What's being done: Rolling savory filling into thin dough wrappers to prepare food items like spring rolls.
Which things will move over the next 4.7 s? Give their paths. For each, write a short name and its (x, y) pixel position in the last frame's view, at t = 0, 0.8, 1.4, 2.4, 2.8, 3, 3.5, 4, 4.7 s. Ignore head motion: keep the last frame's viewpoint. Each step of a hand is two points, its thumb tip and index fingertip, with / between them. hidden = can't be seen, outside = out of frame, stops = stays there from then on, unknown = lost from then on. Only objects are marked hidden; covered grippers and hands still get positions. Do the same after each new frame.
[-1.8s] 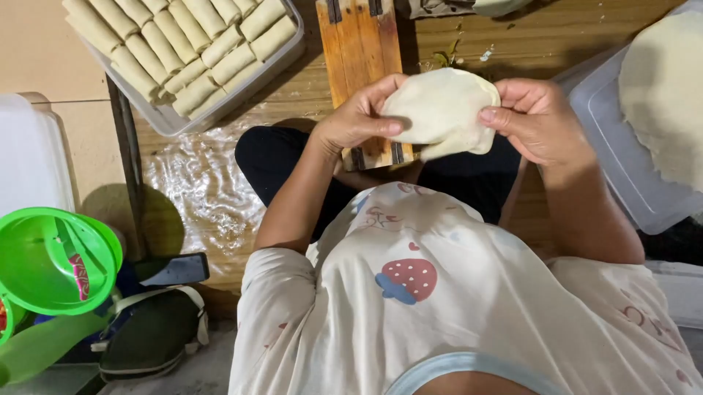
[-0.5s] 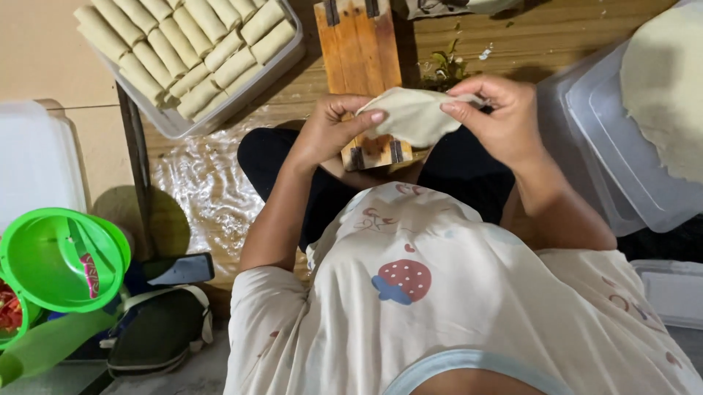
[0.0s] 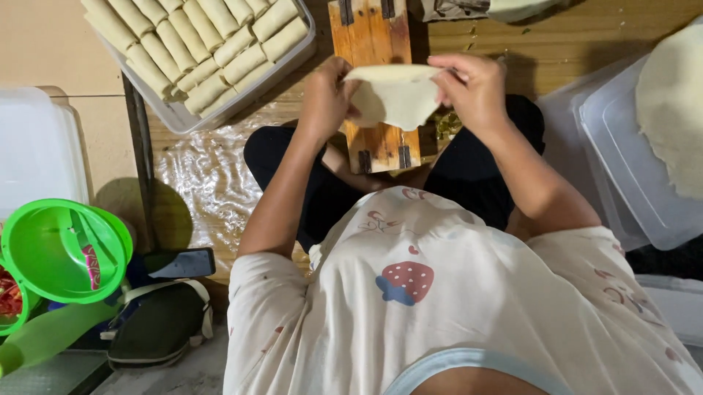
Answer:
thin round dough wrapper: (395, 93) (370, 82) (380, 95) (371, 92) stops
pinch of shredded filling: hidden hidden hidden outside outside (435, 2) (368, 119) (372, 115) (375, 114)
left hand: (360, 80)/(354, 76) (352, 121)/(357, 97) (394, 155)/(374, 119) (396, 154)/(376, 119) (393, 154)/(371, 120) (392, 151)/(370, 119) (361, 138)/(352, 124) (363, 119)/(362, 108) (363, 113)/(363, 109)
right hand: (437, 76)/(432, 61) (416, 103)/(407, 91) (434, 90)/(421, 86) outside outside outside (382, 118)/(373, 107) (388, 116)/(385, 103) (393, 109)/(383, 108)

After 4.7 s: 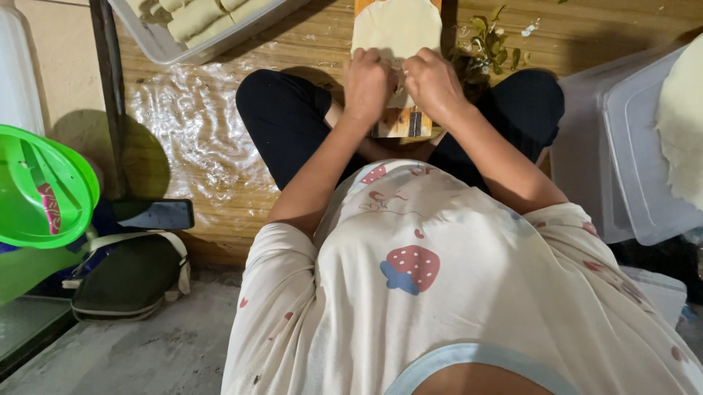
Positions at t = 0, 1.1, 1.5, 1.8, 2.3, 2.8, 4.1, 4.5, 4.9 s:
left hand: (384, 74)/(385, 69) (382, 75)/(383, 61) (395, 72)/(396, 65) (387, 76)/(390, 68) (385, 98)/(392, 57) (384, 95)/(389, 61) (384, 75)/(385, 64) (384, 66)/(389, 57) (414, 108)/(413, 71)
right hand: (419, 74)/(408, 72) (403, 75)/(402, 77) (406, 73)/(402, 75) (418, 70)/(415, 68) (408, 100)/(406, 54) (402, 92)/(402, 75) (419, 72)/(418, 69) (419, 71)/(422, 67) (426, 69)/(425, 68)

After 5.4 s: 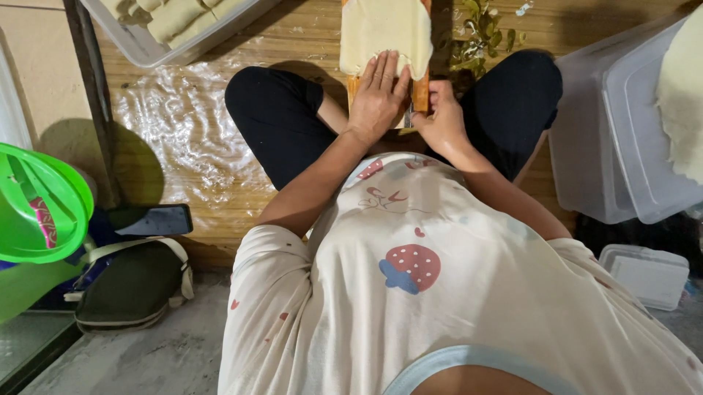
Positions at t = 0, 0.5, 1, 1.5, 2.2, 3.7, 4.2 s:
thin round dough wrapper: (386, 35) (374, 32) (374, 34) (370, 37) (377, 27) stops
left hand: (401, 98)/(408, 61) (389, 95)/(394, 56) (396, 91)/(391, 59) (359, 78)/(343, 65) (368, 72)/(366, 64) (380, 83)/(367, 53) (369, 73)/(368, 61)
right hand: (415, 112)/(431, 81) (401, 117)/(420, 89) (409, 116)/(423, 89) (379, 75)/(378, 73) (360, 30)/(365, 9) (389, 86)/(395, 67) (370, 11)/(373, 12)

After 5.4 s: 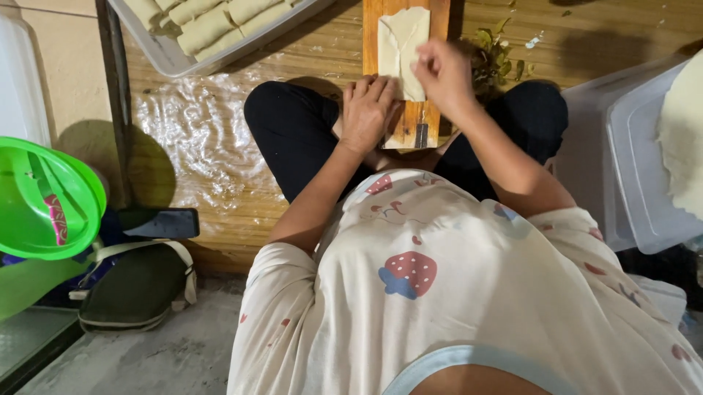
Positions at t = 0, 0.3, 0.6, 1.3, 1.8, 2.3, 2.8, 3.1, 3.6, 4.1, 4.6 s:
thin round dough wrapper: (403, 53) (406, 54) (406, 55) (406, 53) (406, 53) (407, 52) (405, 58) (407, 55) (408, 54) (409, 55) (417, 44)
left hand: (397, 102)/(393, 77) (391, 103)/(393, 85) (396, 94)/(393, 77) (388, 29)/(386, 24) (386, 23)/(385, 21) (388, 22)/(389, 10) (395, 109)/(395, 94) (394, 97)/(398, 82) (408, 93)/(401, 64) (391, 53)/(400, 19) (398, 50)/(397, 36)
right hand: (418, 64)/(418, 53) (416, 108)/(416, 94) (415, 100)/(417, 92) (404, 73)/(407, 82) (402, 79)/(406, 86) (405, 80)/(402, 80) (416, 116)/(417, 96) (425, 96)/(416, 87) (424, 85)/(416, 71) (431, 55)/(427, 48) (435, 52)/(434, 42)

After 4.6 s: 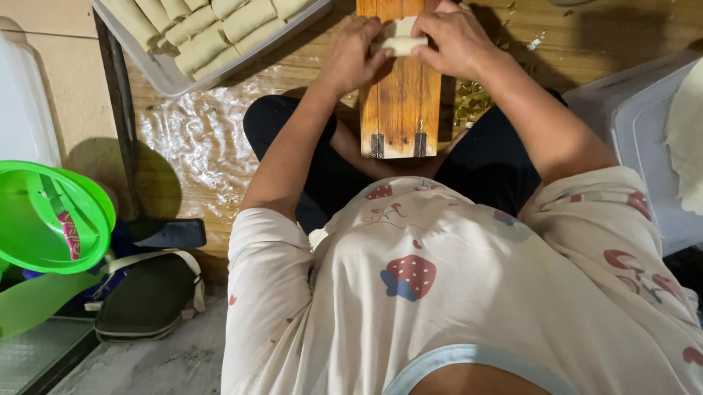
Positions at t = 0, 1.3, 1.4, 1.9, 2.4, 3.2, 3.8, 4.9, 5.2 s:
thin round dough wrapper: (403, 44) (390, 52) (390, 53) (381, 62) (346, 79) outside hidden hidden hidden
translucent plastic lid: (668, 159) (668, 159) (668, 159) (668, 159) (668, 159) (668, 159) (668, 159) (696, 155) (691, 164)
stack of thin dough wrappers: (687, 137) (687, 137) (687, 137) (687, 137) (687, 137) (687, 137) (687, 137) outside outside
left hand: (385, 51)/(383, 37) (391, 81)/(379, 35) (388, 78)/(377, 33) (361, 27)/outside (351, 75)/(341, 69) outside (289, 35)/outside (644, 92)/(646, 88) (643, 122)/(649, 119)
right hand: (422, 51)/(421, 40) (386, 92)/(402, 38) (387, 87)/(406, 35) (396, 68)/(385, 49) (360, 86)/(357, 66) (388, 132)/(383, 114) (688, 124)/(692, 123) outside outside

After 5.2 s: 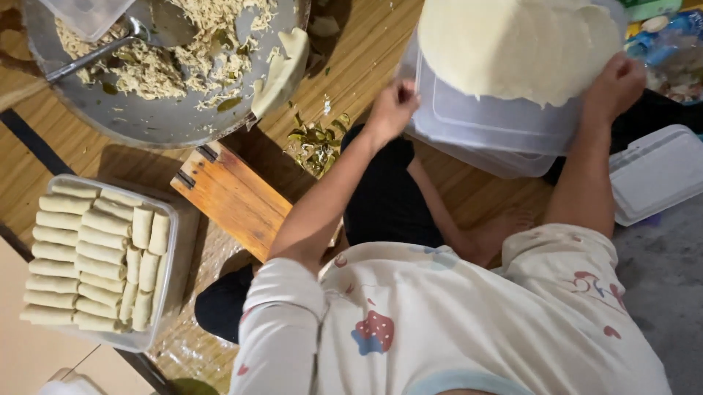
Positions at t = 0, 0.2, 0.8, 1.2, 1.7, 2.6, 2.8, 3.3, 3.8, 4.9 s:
translucent plastic lid: (511, 66) (488, 106) (470, 125) stops
stack of thin dough wrappers: (518, 46) (488, 82) (466, 106) stops
thin round dough wrapper: hidden hidden (425, 128) (425, 128) (424, 125) (411, 162) (390, 188) (301, 258) (256, 246) (262, 245)
left hand: (417, 102)/(421, 94) (401, 179)/(393, 172) (418, 112)/(439, 84) (420, 112)/(447, 92) (435, 104)/(435, 99) (398, 174)/(399, 175) (384, 215)/(382, 207) (298, 240)/(300, 252) (193, 268)/(223, 244) (237, 259)/(235, 261)
right hand: (623, 57)/(616, 68) (604, 63)/(599, 73) (444, 111)/(451, 92) (439, 113)/(443, 105) (441, 112)/(444, 96) (414, 188)/(417, 187) (404, 224)/(405, 222) (316, 200)/(301, 194) (295, 177)/(261, 226) (297, 238)/(285, 228)

